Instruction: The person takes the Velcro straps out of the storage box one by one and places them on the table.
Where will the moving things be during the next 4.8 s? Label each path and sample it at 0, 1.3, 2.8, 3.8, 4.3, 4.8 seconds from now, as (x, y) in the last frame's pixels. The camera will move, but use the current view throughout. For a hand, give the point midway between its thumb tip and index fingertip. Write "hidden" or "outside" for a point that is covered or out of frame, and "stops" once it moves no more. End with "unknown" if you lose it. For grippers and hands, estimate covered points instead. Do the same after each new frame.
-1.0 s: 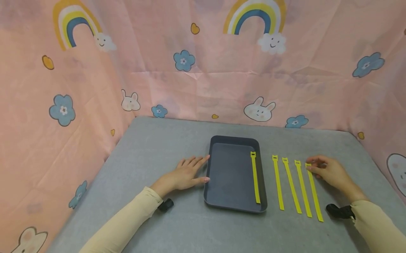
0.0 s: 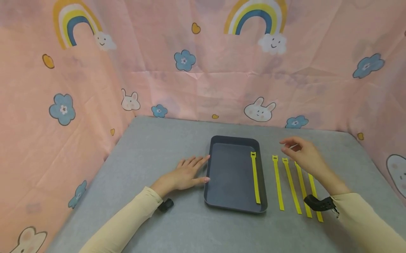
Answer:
yellow Velcro strap: (256, 177) (256, 177) (246, 176) (232, 172) stops
right hand: (285, 145) (241, 159) (236, 160) (223, 162) (227, 154) (236, 149)

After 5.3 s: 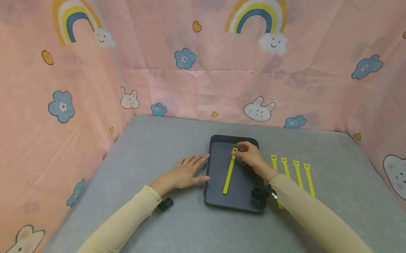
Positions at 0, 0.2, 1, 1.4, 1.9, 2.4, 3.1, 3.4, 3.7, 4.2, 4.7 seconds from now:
yellow Velcro strap: (230, 171) (230, 171) (230, 171) (230, 171) (230, 172) (230, 172) (228, 171) (228, 170) (229, 167) (235, 155) (252, 150)
right hand: (240, 149) (241, 149) (240, 150) (241, 152) (241, 153) (241, 153) (240, 151) (240, 149) (241, 144) (247, 133) (268, 125)

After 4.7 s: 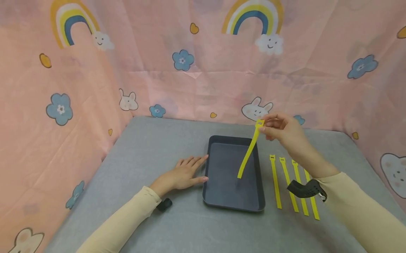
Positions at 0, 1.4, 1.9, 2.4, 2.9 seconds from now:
yellow Velcro strap: (250, 150) (340, 191) (327, 194) (324, 195) (323, 193)
right hand: (265, 125) (340, 159) (329, 164) (323, 165) (322, 167)

